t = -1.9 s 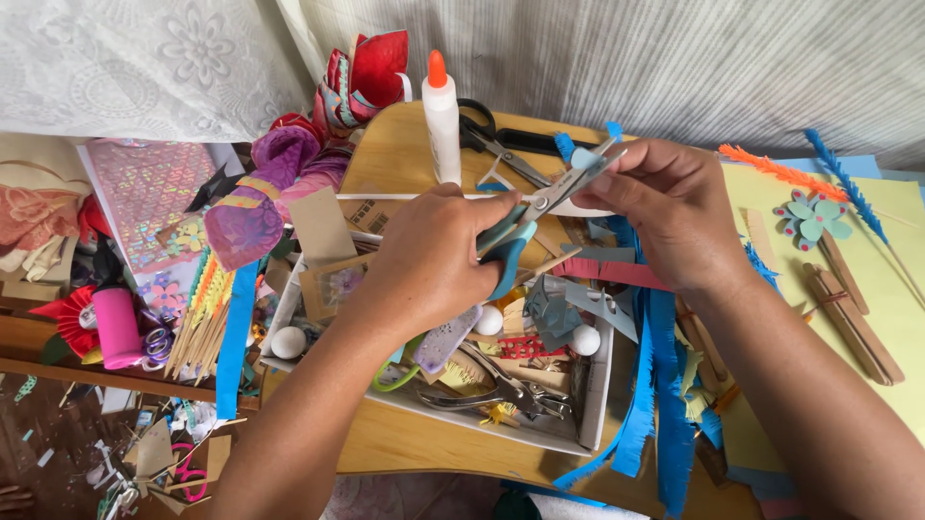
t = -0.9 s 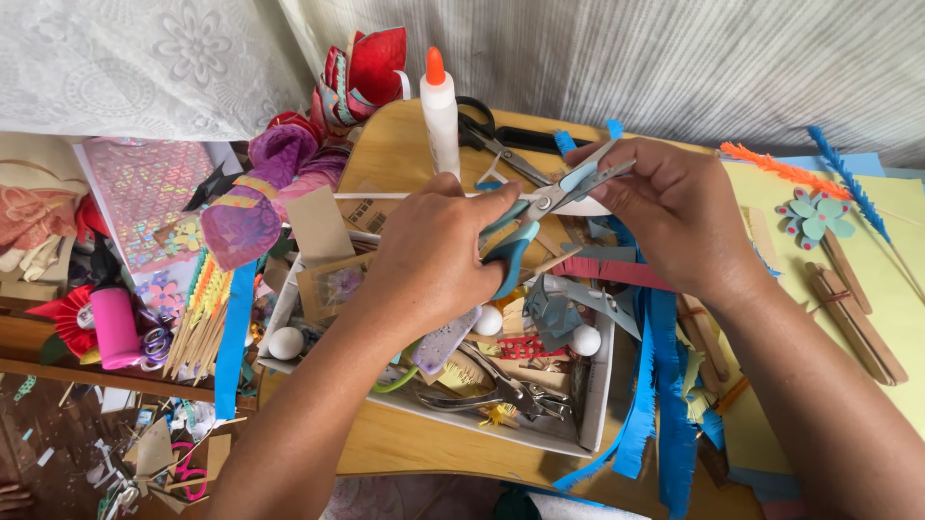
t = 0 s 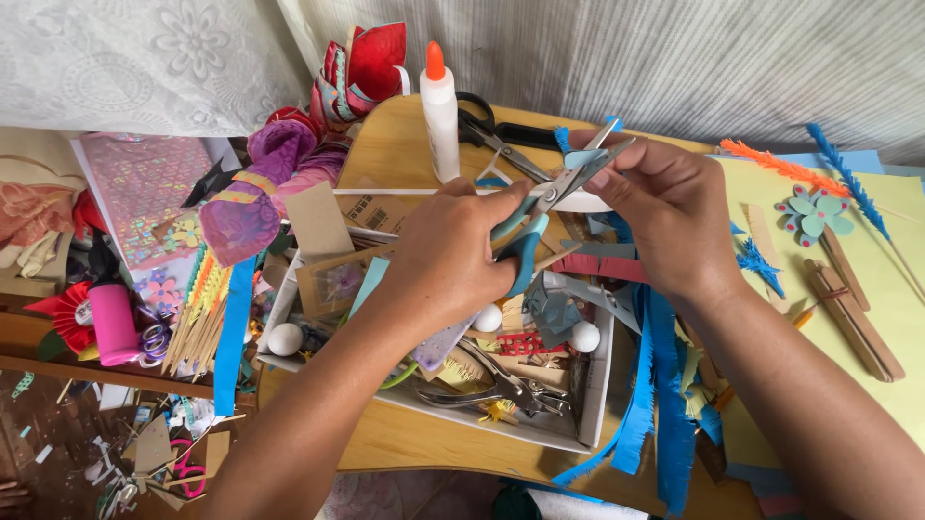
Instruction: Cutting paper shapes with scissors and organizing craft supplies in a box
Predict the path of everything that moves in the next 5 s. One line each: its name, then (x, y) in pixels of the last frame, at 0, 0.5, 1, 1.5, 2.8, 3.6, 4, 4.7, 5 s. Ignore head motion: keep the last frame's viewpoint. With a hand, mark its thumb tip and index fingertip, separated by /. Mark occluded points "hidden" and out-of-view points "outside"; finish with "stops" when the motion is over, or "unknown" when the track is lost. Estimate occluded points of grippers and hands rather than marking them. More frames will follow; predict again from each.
teal-handled scissors: (543, 199) (546, 199) (543, 202) (482, 151) (480, 140) (499, 144) (464, 252) hidden hidden
light blue paper flower: (584, 162) (586, 154) (581, 185) (566, 194) (559, 192) (549, 190) (583, 159) (560, 192) (567, 196)
left hand: (511, 258)/(535, 187) (525, 241)/(543, 197) (508, 265)/(533, 184) (538, 210)/(509, 161) (533, 192)/(514, 158) (531, 200)/(517, 158) (428, 250)/(430, 238) (551, 218)/(559, 195) (553, 221)/(555, 191)
right hand: (592, 171)/(583, 176) (597, 171)/(597, 176) (591, 192)/(580, 184) (576, 203)/(581, 205) (571, 191)/(573, 187) (559, 215)/(571, 188) (595, 167)/(607, 155) (574, 198)/(574, 180) (578, 202)/(568, 175)

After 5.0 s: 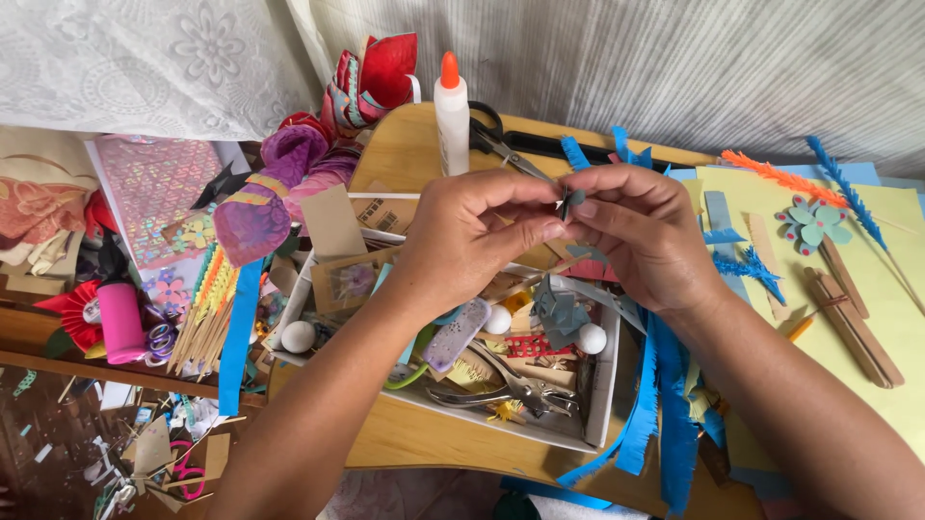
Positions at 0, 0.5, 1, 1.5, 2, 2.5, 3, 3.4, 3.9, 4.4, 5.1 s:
light blue paper flower: (572, 204) (569, 220) (556, 212) (552, 208) (566, 195) (562, 196) (561, 199) (558, 198) (566, 203) (562, 198) (584, 204)
left hand: (560, 228)/(561, 199) (561, 229)/(560, 205) (541, 214)/(554, 210) (541, 206)/(541, 210) (542, 215)/(540, 183) (535, 208)/(531, 176) (534, 209)/(534, 167) (528, 198)/(519, 149) (546, 225)/(535, 158) (545, 219)/(528, 144) (520, 224)/(520, 221)
right hand: (583, 210)/(573, 183) (577, 221)/(567, 191) (566, 213)/(575, 194) (544, 237)/(570, 184) (566, 212)/(579, 175) (639, 169)/(580, 162) (565, 213)/(576, 157) (565, 214)/(576, 153) (564, 211)/(584, 154) (564, 214)/(581, 154) (588, 197)/(602, 148)

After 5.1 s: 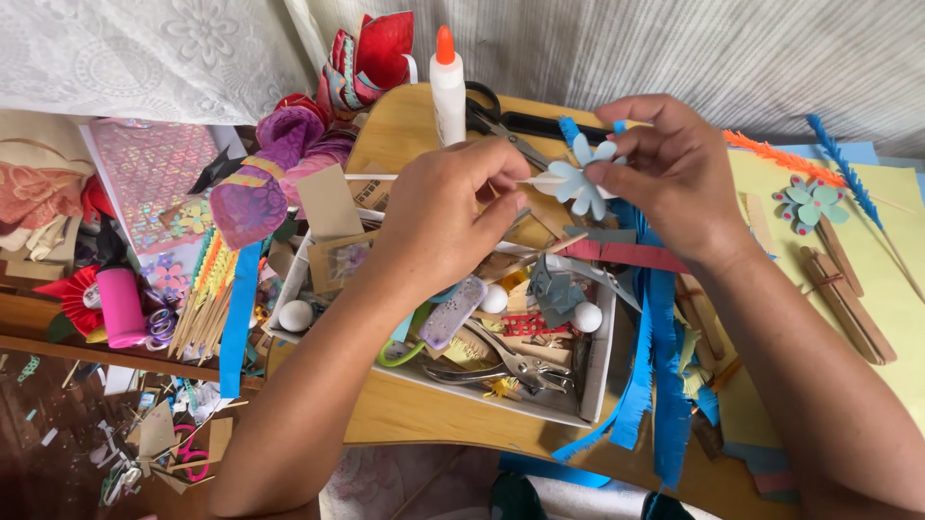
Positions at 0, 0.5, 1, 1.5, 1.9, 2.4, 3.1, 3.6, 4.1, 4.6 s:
light blue paper flower: (584, 176) (644, 138) (670, 120) (661, 127) (658, 131) (675, 126) (693, 119) (685, 119) (667, 121) (633, 122)
blue paper square with flower-shaped hole: hidden hidden hidden hidden (626, 240) (626, 240) (647, 230) (653, 191) (607, 228) (613, 197)
pink fringed paper strip: (624, 253) (624, 253) (624, 253) (624, 253) (624, 253) (624, 253) (650, 268) (712, 259) (606, 291) (620, 256)
left hand: (519, 196)/(519, 191) (575, 272)/(573, 261) (529, 263)/(554, 253) (515, 148)/(509, 161) (555, 191)/(561, 212) (594, 230)/(614, 213) (638, 208)/(641, 215) (647, 164)/(639, 163) (627, 179)/(624, 160) (620, 148)/(620, 135)
right hand: (588, 169)/(602, 119) (649, 128)/(684, 102) (682, 105)/(735, 110) (669, 118)/(698, 107) (666, 122)/(677, 111) (686, 116)/(698, 105) (701, 110)/(723, 94) (694, 111)/(712, 97) (679, 130)/(687, 102) (641, 178)/(639, 126)

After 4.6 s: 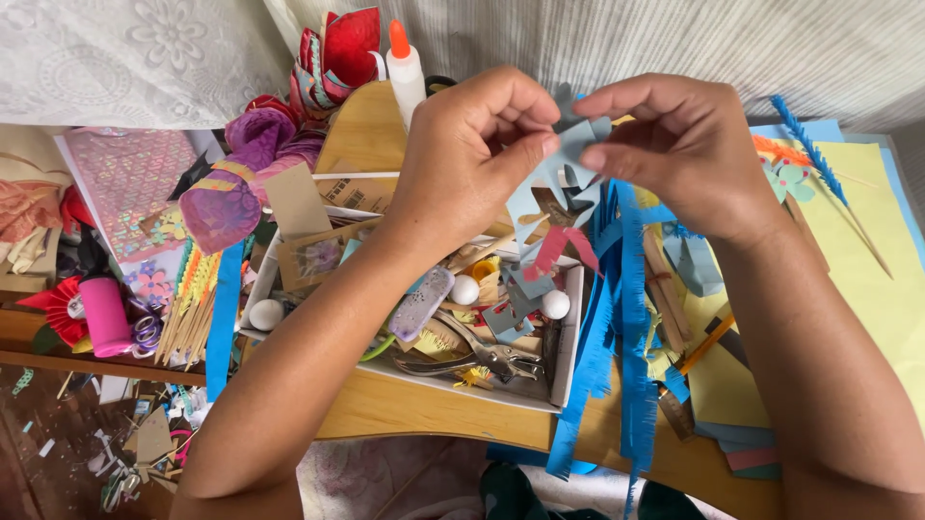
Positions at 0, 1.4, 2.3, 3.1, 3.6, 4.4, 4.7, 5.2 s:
light blue paper flower: (572, 110) (589, 119) (620, 67) (598, 81) (611, 71) (587, 100) (526, 224) (581, 217)
blue paper square with flower-shaped hole: (556, 185) (618, 200) (616, 151) (592, 164) (601, 158) (587, 188) (595, 350) (595, 350)
folded blue paper scrap with cutouts: (520, 296) (520, 296) (520, 296) (520, 296) (534, 289) (460, 185) (463, 189) (521, 187)
pink fringed paper strip: (561, 243) (635, 285) (644, 286) (652, 318) stops
left hand: (556, 136)/(553, 124) (588, 242)/(564, 249) (586, 273)/(594, 287) (510, 273)/(522, 289) (513, 284)/(527, 288) (474, 176)/(471, 173) (478, 184)/(475, 176) (499, 199)/(502, 204)
right hand: (584, 165)/(579, 114) (612, 161)/(593, 128) (633, 108)/(634, 71) (610, 122)/(613, 87) (623, 112)/(625, 76) (611, 141)/(613, 97) (552, 261)/(526, 209) (575, 200)/(569, 194)

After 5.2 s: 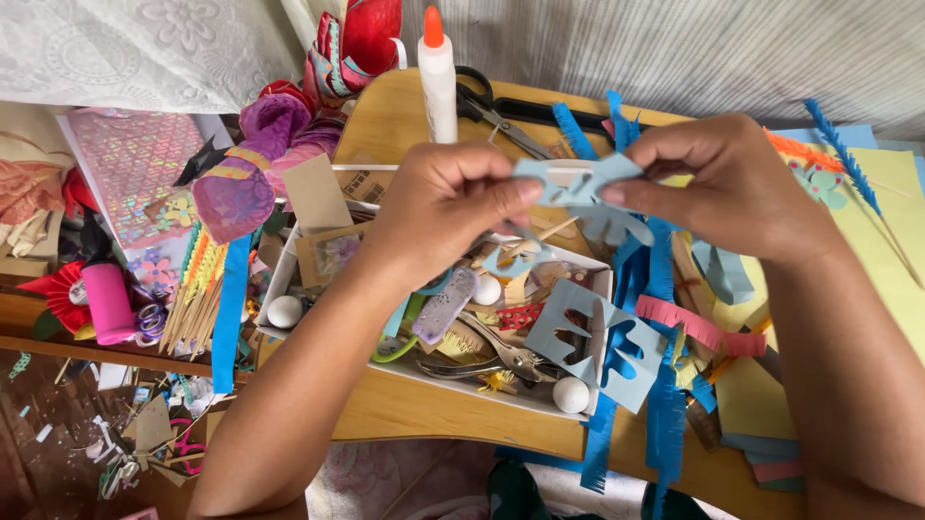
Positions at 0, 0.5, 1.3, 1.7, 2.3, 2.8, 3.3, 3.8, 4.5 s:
light blue paper flower: (613, 217) (629, 180) (643, 141) (634, 121) (550, 186) (545, 193) (545, 194) (549, 191) (554, 187)
folded blue paper scrap with cutouts: (567, 185) (572, 313) stops
white stick with oval paper paddle: (373, 168) (373, 168) (533, 169) (544, 259) (431, 396) (449, 386) (553, 377) (533, 421) (533, 421)
small lilac plastic case: (444, 306) (444, 306) (444, 306) (444, 306) (444, 306) (444, 306) (464, 288) (496, 221) (533, 145)
left hand: (533, 196)/(535, 201) (534, 213)/(540, 185) (467, 160)/(478, 176) (476, 241)/(482, 264) (449, 276)/(468, 280) (421, 282)/(435, 291) (432, 344)/(434, 342) (471, 305)/(456, 288) (525, 132)/(540, 123)
right hand: (608, 199)/(601, 193) (643, 176)/(628, 166) (657, 142)/(653, 113) (653, 120)/(652, 96) (566, 190)/(549, 163) (566, 198)/(549, 172) (568, 192)/(549, 172) (577, 189)/(547, 165) (571, 232)/(535, 200)

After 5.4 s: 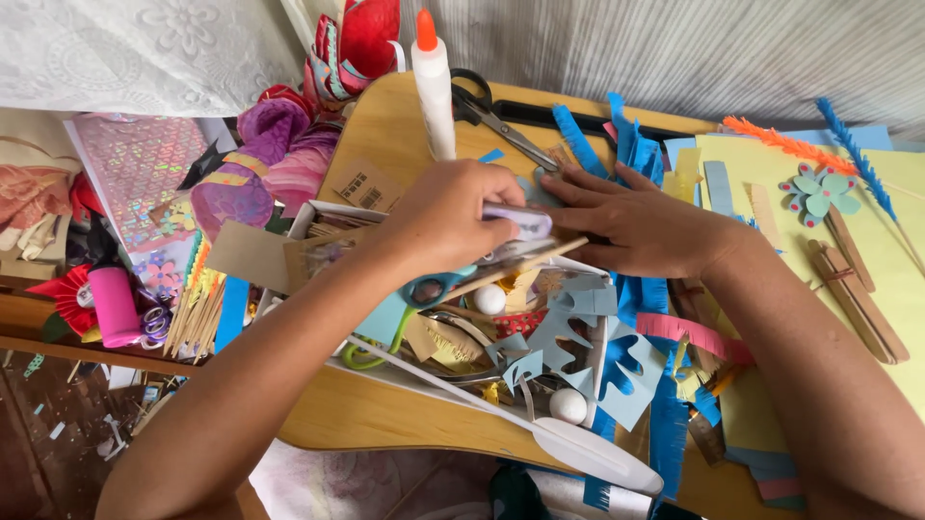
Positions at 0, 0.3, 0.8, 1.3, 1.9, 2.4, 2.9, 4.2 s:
small lilac plastic case: (517, 221) (509, 214) (532, 187) (525, 180) (521, 178) stops
left hand: (508, 223)/(515, 215) (501, 220)/(511, 204) (522, 189)/(530, 175) (517, 180)/(526, 167) (509, 179)/(517, 165) (508, 179)/(517, 165) (506, 181)/(515, 166) (505, 174)/(501, 174)

